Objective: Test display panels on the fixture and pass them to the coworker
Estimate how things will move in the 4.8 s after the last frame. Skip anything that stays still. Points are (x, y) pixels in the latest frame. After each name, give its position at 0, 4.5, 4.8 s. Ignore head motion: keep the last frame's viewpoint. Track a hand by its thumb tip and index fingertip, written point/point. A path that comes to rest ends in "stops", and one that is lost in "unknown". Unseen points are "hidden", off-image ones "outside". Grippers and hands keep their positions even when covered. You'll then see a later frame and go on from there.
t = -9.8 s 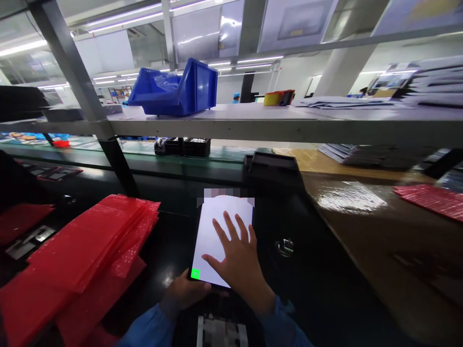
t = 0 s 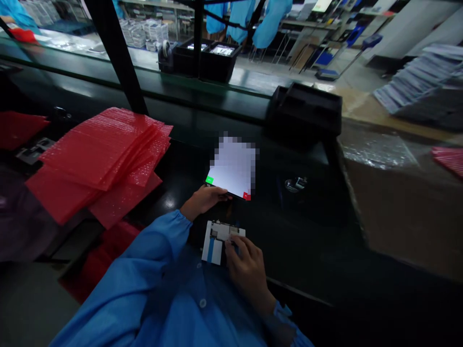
blue pen: (281, 193) (268, 170) (273, 178)
right hand: (231, 250)/(225, 243) (245, 157)/(245, 160) (250, 164)/(250, 173)

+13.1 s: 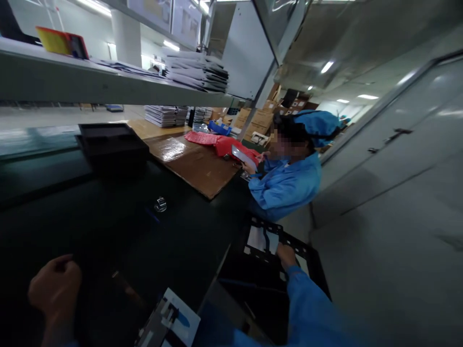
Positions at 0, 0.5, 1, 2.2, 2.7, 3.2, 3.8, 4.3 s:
display panel with black frame: hidden (240, 219) (47, 269) (97, 267) (99, 268) (101, 263) stops

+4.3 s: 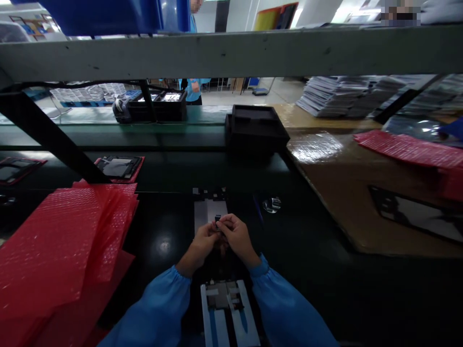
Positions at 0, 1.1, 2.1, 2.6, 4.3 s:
left hand: (228, 231)/(221, 231) (226, 229)/(219, 232) (226, 229)/(218, 231) (225, 229)/(220, 232) (206, 214)/(202, 208)
right hand: (214, 222)/(219, 223) (215, 221)/(220, 223) (215, 221)/(220, 222) (214, 222)/(220, 223) (230, 219)/(233, 216)

